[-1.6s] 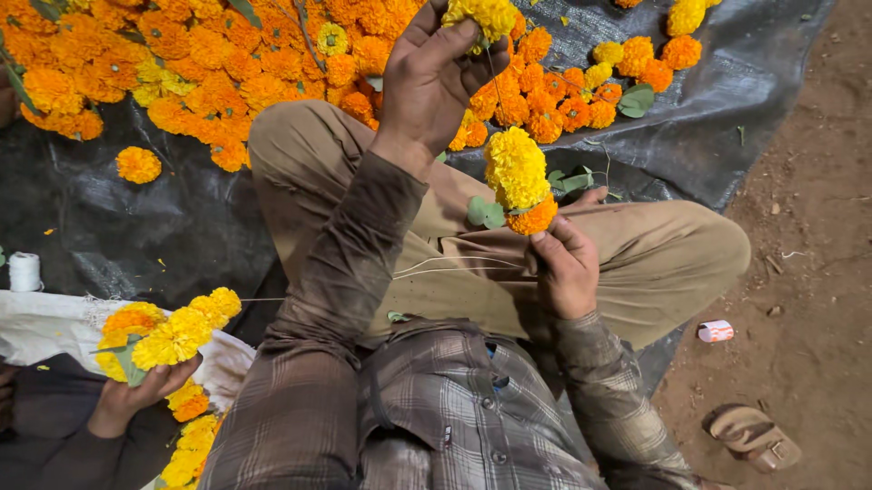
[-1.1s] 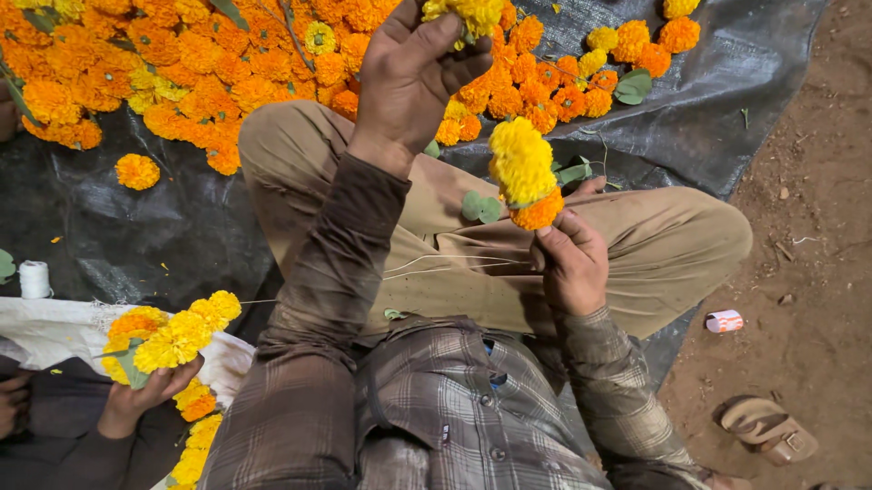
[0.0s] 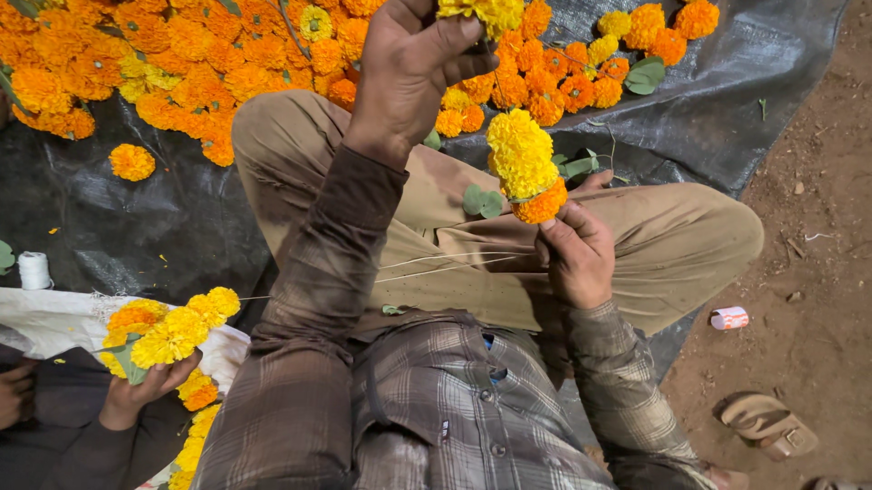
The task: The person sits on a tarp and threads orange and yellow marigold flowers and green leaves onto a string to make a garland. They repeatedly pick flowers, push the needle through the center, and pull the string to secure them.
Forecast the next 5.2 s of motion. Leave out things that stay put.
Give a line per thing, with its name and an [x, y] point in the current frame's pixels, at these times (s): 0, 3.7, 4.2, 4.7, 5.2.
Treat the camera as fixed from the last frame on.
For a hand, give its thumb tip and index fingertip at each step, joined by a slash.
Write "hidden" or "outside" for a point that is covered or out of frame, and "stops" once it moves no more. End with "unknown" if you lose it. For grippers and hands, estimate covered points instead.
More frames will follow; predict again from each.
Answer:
strung bunch of yellow and orange marigolds: [526, 166] [491, 101] [506, 109] [483, 141] [487, 140]
long needle with white string: [546, 231] [502, 176] [522, 194] [508, 228] [510, 222]
green leaf: hidden hidden hidden outside [444, 9]
right hand: [551, 219]/[539, 215] [502, 170]/[496, 163] [524, 192]/[516, 185] [511, 220]/[500, 210] [514, 212]/[503, 203]

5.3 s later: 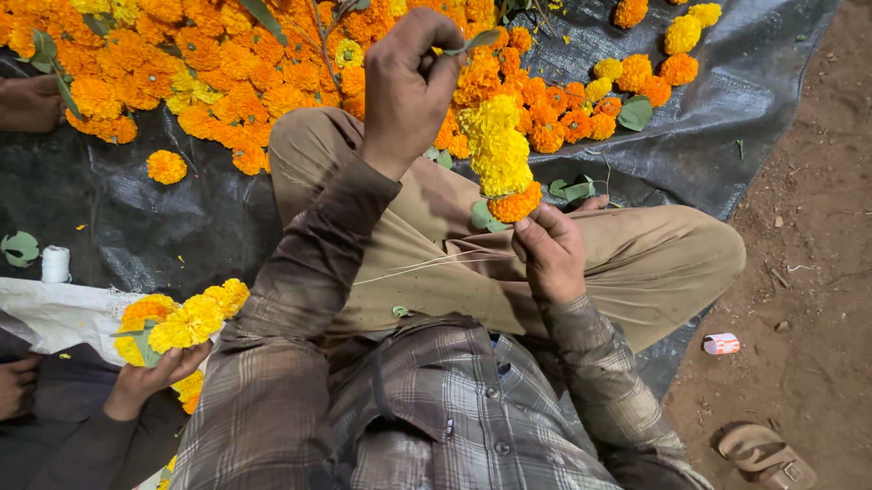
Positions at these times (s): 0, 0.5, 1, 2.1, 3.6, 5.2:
strung bunch of yellow and orange marigolds: [500, 154] [483, 141] [478, 236] [418, 300] [233, 313] [234, 288]
long needle with white string: [519, 229] [494, 210] [553, 179] hidden [504, 182] hidden
green leaf: [480, 39] [514, 122] [539, 182] [454, 283] [250, 295] hidden
left hand: [452, 51]/[452, 50] [489, 108]/[477, 55] [515, 203]/[530, 174] [457, 278]/[470, 248] [253, 289]/[262, 272] [298, 289]/[292, 274]
right hand: [524, 220]/[513, 210] [489, 215]/[483, 213] [559, 165]/[550, 156] [554, 157]/[537, 175] [507, 185]/[516, 173] [617, 128]/[602, 147]

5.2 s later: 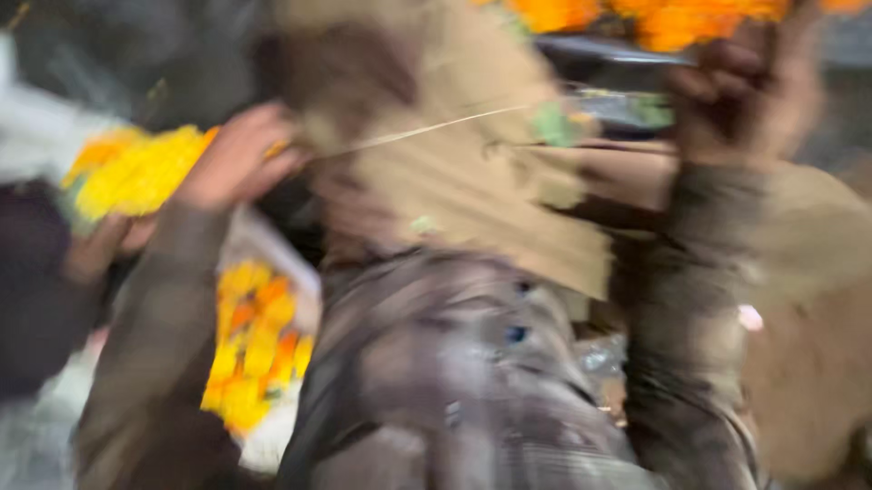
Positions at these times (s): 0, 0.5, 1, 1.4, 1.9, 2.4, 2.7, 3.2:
long needle with white string: hidden hidden [687, 144] [728, 71] [703, 68] [628, 89] [626, 123] [627, 104]
right hand: [785, 25]/[749, 52] [774, 91]/[737, 116] [738, 105]/[705, 114] [715, 111]/[688, 115] [690, 107]/[668, 109] [641, 98]/[622, 98] [625, 158]/[615, 139] [616, 173]/[605, 156]

